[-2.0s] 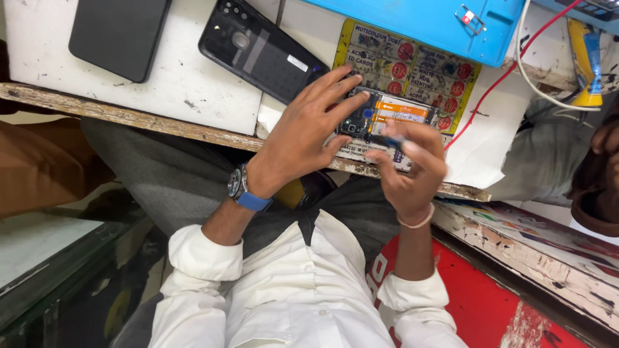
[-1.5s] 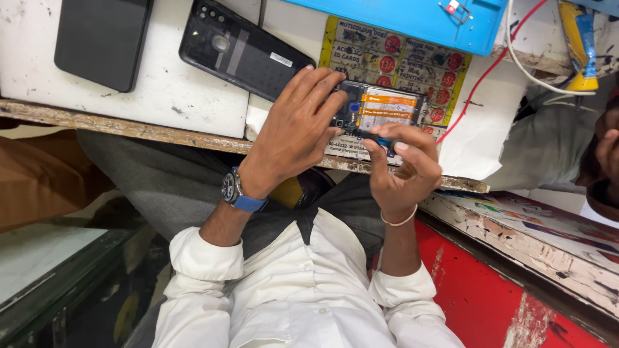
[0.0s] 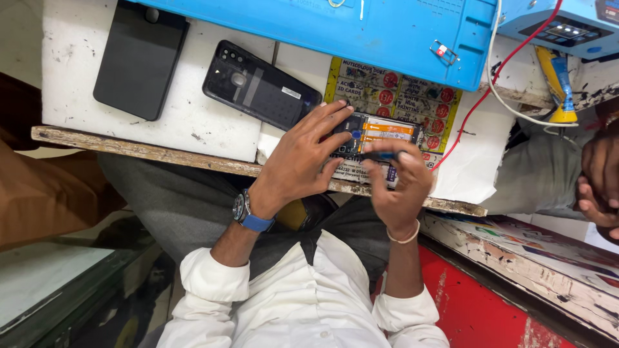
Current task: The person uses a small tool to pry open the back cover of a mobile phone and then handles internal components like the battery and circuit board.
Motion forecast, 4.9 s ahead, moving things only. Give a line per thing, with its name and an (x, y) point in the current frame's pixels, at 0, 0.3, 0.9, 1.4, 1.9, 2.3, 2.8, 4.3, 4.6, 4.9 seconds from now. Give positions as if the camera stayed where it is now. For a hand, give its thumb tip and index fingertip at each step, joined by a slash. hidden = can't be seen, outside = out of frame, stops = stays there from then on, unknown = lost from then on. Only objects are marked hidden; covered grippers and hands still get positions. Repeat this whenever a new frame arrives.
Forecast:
blue precision screwdriver: (381, 156) (395, 149) (362, 149) (353, 151) (347, 155) (354, 148) (349, 150) (344, 160) (346, 152) (352, 147)
black phone back cover with white sticker: (261, 86) (261, 86) (261, 86) (261, 86) (259, 92) (222, 90) (219, 94) stops
left hand: (339, 164)/(348, 137) (343, 167)/(349, 145) (327, 159)/(346, 120) (326, 160)/(345, 120) (254, 132)/(261, 118) (247, 119)/(246, 112) (290, 157)/(285, 153) (282, 54)/(288, 46) unknown
right hand: (368, 159)/(401, 149) (380, 154)/(431, 144) (348, 155)/(386, 146) (338, 154)/(374, 147) (338, 162)/(363, 154) (339, 157)/(365, 146) (334, 163)/(365, 152) (331, 159)/(357, 154) (337, 162)/(360, 153) (338, 157)/(363, 143)

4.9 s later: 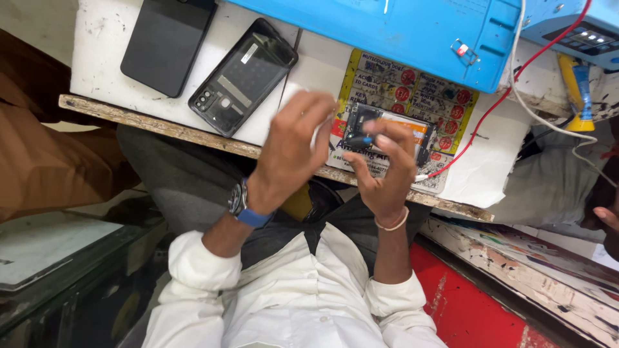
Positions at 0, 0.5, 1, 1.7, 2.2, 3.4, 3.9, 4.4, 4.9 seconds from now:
blue precision screwdriver: (366, 141) (372, 145) (374, 138) (395, 138) (387, 127) (370, 111) (370, 107) (370, 109) (374, 112)
left hand: (324, 120)/(331, 108) (337, 159)/(348, 131) (335, 157)/(344, 135) (339, 157)/(345, 137) (341, 151)/(340, 139) (335, 153)/(336, 142) (333, 152)/(336, 145) (321, 160)/(330, 147) (233, 79)/(235, 72)
right hand: (352, 151)/(377, 137) (358, 149)/(384, 141) (355, 148)/(388, 136) (370, 147)/(420, 131) (368, 139)/(418, 117) (357, 123)/(390, 105) (365, 117)/(393, 100) (366, 118)/(393, 103) (371, 117)/(394, 106)

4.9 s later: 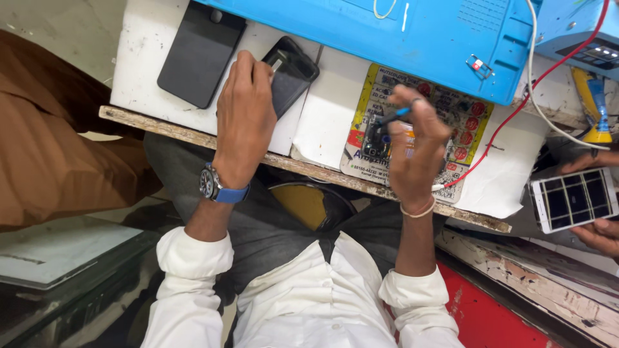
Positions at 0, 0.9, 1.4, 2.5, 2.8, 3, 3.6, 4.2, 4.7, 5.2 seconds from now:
blue precision screwdriver: (399, 114) (397, 126) (391, 122) (402, 130) (411, 130) (426, 123) (399, 125) (404, 121) (413, 116) (408, 118)
left hand: (262, 77)/(265, 69) (366, 164)/(381, 92) (335, 134)/(342, 129) (335, 229)/(337, 206) (361, 145)/(363, 131) (358, 144)/(358, 140) (346, 139)/(349, 135) (268, 104)/(262, 83) (362, 170)/(376, 119) (361, 170)/(373, 123)
right hand: (394, 120)/(419, 109) (386, 128)/(418, 122) (373, 133)/(413, 121) (392, 135)/(433, 124) (399, 135)/(449, 124) (410, 129)/(460, 118) (390, 127)/(418, 118) (397, 127)/(424, 116) (410, 125)/(438, 110) (407, 126)/(431, 114)

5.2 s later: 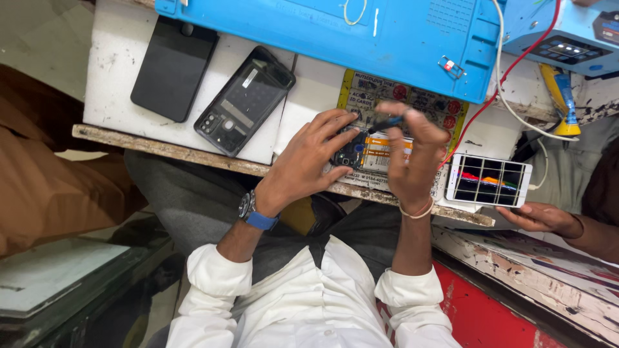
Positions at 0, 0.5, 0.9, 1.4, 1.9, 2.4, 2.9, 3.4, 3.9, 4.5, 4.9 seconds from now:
blue precision screwdriver: (388, 123) (390, 125) (392, 127) (407, 131) (407, 128) (407, 142) (394, 140) (382, 143) (384, 137) (370, 147) (367, 148)
left hand: (348, 175)/(356, 129) (350, 165)/(355, 135) (351, 149)/(358, 132) (355, 151)/(357, 132) (355, 153)/(357, 131) (351, 143)/(352, 138) (349, 143)/(350, 138) (292, 108)/(294, 103) (334, 154)/(329, 100) (338, 177)/(346, 127) (337, 177)/(342, 132)
right hand: (388, 130)/(409, 118) (381, 135)/(410, 124) (389, 131)/(423, 118) (389, 137)/(436, 124) (391, 134)/(437, 124) (393, 146)/(440, 140) (383, 145)/(424, 133) (381, 151)/(407, 142) (381, 147)/(407, 136) (364, 152)/(392, 145) (365, 149)/(390, 139)

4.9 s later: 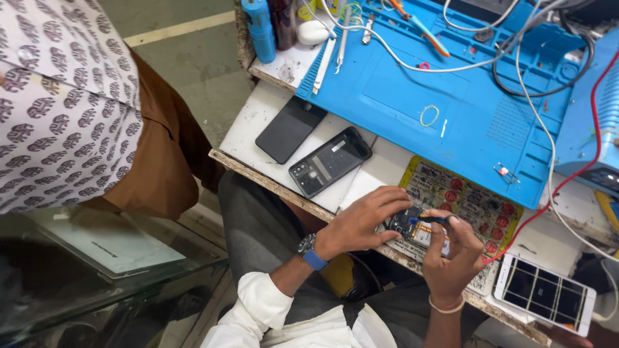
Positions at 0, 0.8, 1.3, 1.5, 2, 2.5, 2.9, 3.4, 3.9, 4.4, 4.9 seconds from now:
blue precision screwdriver: (433, 219) (445, 214) (447, 219) (477, 223) (467, 222) (456, 226) (458, 242) (461, 245) (443, 248) (453, 248) (470, 249)
left hand: (400, 240)/(413, 203) (408, 239)/(417, 213) (413, 242)/(420, 214) (416, 238)/(418, 213) (413, 236)/(417, 214) (409, 229)/(411, 223) (410, 224)/(410, 217) (388, 194)/(389, 190) (349, 167)/(349, 162) (353, 179)/(360, 169) (415, 246)/(423, 230)
right hand: (431, 221)/(455, 216) (447, 223)/(470, 212) (440, 223)/(471, 214) (459, 224)/(508, 223) (451, 225)/(497, 219) (440, 231)/(486, 223) (441, 246)/(487, 240) (444, 246)/(491, 244) (428, 246)/(454, 246) (440, 248)/(470, 249) (455, 248)/(504, 253)

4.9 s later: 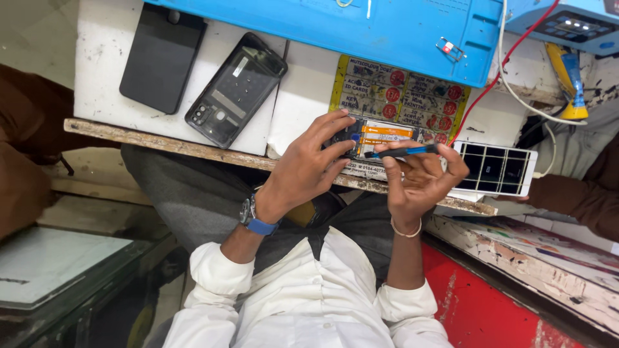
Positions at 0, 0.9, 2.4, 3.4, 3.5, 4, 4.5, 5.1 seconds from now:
blue precision screwdriver: (403, 152) (390, 152) (397, 142) (359, 136) (357, 136) (384, 116) (361, 113) (359, 110)
left hand: (348, 165)/(352, 145) (348, 164)/(350, 148) (270, 103)/(271, 97) (331, 148)/(334, 130) (330, 148)/(333, 131) (329, 149)/(333, 133) (331, 149)/(333, 134) (320, 145)/(328, 130)
right hand: (389, 155)/(438, 148) (379, 156)/(422, 147) (383, 145)/(381, 139) (366, 151)/(366, 149) (364, 152)/(363, 147) (375, 136)/(371, 126) (358, 146)/(363, 131) (356, 142)/(360, 130)

